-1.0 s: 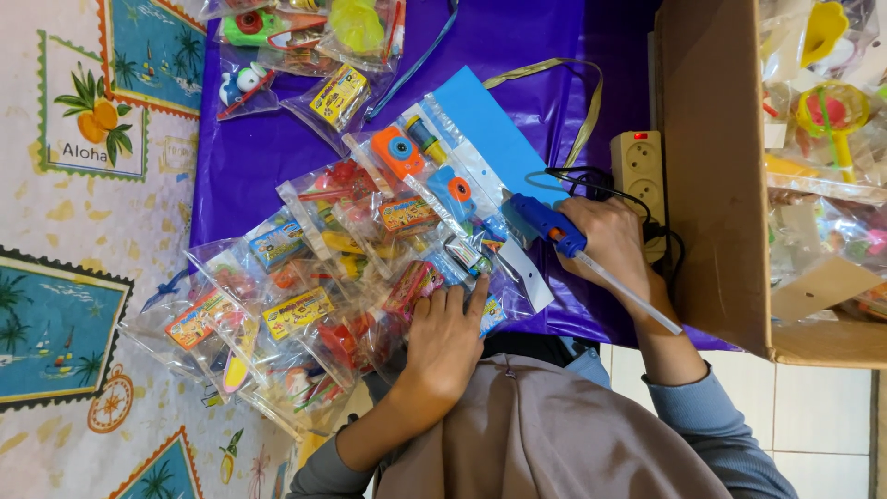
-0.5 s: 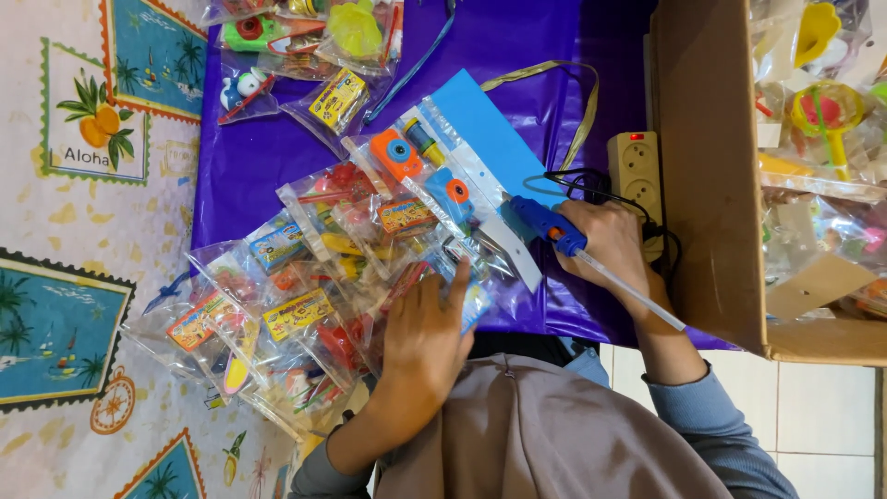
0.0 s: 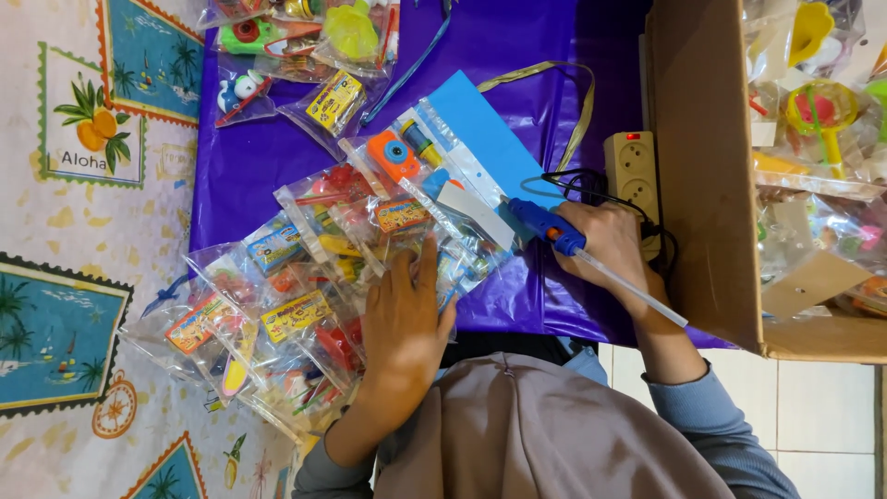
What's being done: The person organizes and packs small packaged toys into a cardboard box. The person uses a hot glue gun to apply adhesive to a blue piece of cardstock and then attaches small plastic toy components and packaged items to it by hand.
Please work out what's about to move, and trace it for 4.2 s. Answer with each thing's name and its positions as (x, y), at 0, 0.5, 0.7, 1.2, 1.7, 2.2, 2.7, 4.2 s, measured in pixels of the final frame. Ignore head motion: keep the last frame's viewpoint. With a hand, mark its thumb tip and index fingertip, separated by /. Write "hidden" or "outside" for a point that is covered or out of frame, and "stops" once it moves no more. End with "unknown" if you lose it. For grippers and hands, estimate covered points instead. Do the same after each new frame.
blue hot glue gun: (545, 225) (546, 222) (543, 212) (570, 201) (552, 182) (520, 184) (519, 182) (537, 179)
clear toy packet with white header and blue label: (455, 249) (457, 252) (460, 253) (481, 253) (486, 245) (500, 244) (493, 249) (480, 247)
left hand: (453, 288)/(428, 238) (453, 293)/(430, 240) (454, 297)/(435, 239) (469, 296)/(463, 230) (473, 288)/(475, 217) (507, 274)/(500, 219) (493, 252)/(495, 215) (487, 192)/(491, 175)
right hand: (554, 240)/(561, 228) (559, 249)/(569, 231) (549, 234)/(564, 235) (581, 232)/(576, 203) (520, 219)/(537, 200) (504, 225)/(519, 198) (506, 218)/(519, 198) (521, 209)/(529, 195)

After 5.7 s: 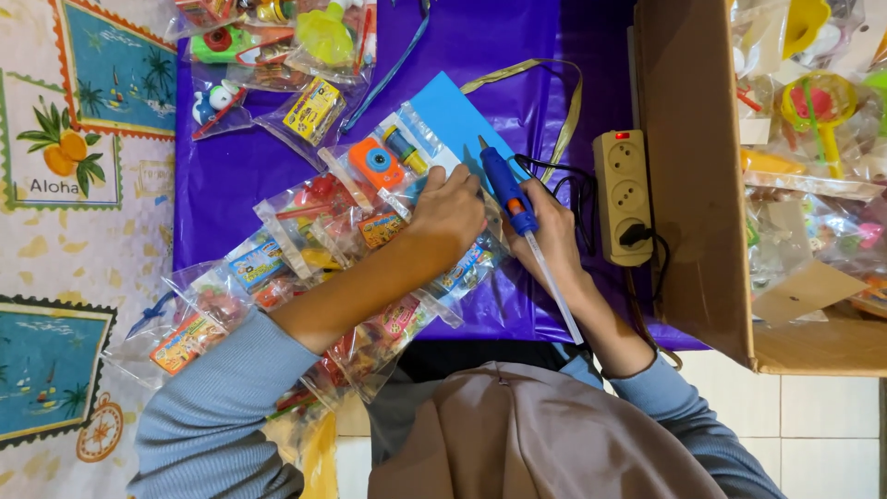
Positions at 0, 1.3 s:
left hand: (478, 222)/(469, 219) (476, 222)/(476, 193)

